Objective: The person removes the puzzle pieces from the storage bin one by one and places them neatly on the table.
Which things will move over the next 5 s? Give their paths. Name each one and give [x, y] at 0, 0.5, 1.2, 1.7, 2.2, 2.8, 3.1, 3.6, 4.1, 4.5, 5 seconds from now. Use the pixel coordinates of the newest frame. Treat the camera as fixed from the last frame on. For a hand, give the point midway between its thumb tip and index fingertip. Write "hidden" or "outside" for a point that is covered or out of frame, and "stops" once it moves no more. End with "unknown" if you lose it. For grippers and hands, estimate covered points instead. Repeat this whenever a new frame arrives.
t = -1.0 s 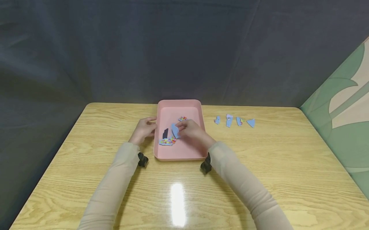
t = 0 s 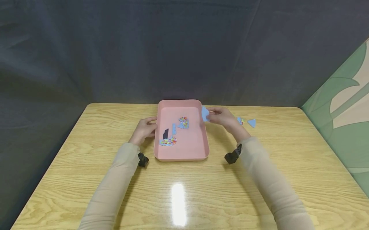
plain blue puzzle piece: [205, 114] [226, 113] [250, 116] [263, 119] [264, 122] stops
right hand: [211, 114] [232, 114] [256, 117] [268, 121] [272, 124] [273, 123] [269, 119] [234, 111] [203, 118] [190, 127] [179, 137]

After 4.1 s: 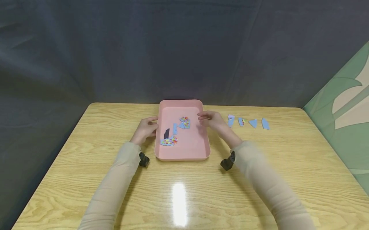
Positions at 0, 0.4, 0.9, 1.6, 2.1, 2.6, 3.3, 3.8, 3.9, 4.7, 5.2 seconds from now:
oval multicolored puzzle piece: [168, 141] [168, 141] [168, 141] [168, 142] [170, 144] [172, 144] [185, 132] [204, 125] [208, 125] [220, 133] [219, 134]
right hand: [204, 119] [191, 127] [180, 137] [175, 142] [176, 145] [179, 142] [191, 132] [209, 123] [213, 122] [226, 129] [226, 130]

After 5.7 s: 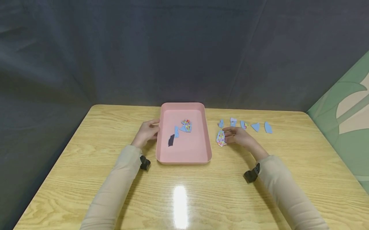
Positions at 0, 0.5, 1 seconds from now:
right hand: [228, 135] [217, 128] [193, 131]

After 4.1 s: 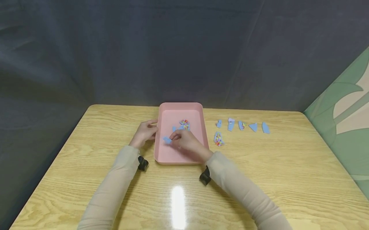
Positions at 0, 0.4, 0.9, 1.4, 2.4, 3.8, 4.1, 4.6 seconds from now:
blue puzzle piece with black back: [167, 140] [178, 133] [199, 128] [214, 130] [232, 139] [232, 140] [232, 140] hidden
right hand: [175, 143] [184, 133] [203, 127] [218, 128] [237, 136] [223, 121] [208, 117] [190, 119]

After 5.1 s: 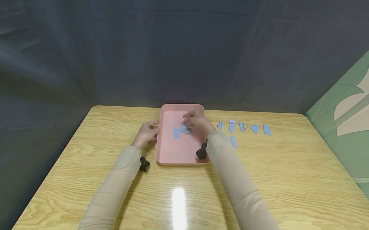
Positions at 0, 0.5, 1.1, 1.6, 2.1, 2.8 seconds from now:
wide multicolored puzzle piece: [187, 127] [186, 127] [185, 128] [184, 127] [182, 123] [199, 113]
right hand: [190, 121] [192, 125] [190, 126] [189, 125] [189, 121] [207, 110]

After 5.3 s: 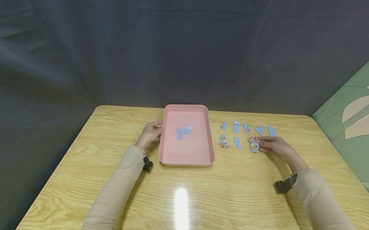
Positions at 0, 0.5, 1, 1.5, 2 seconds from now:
right hand: [262, 141] [264, 142] [262, 134] [244, 119] [214, 113]

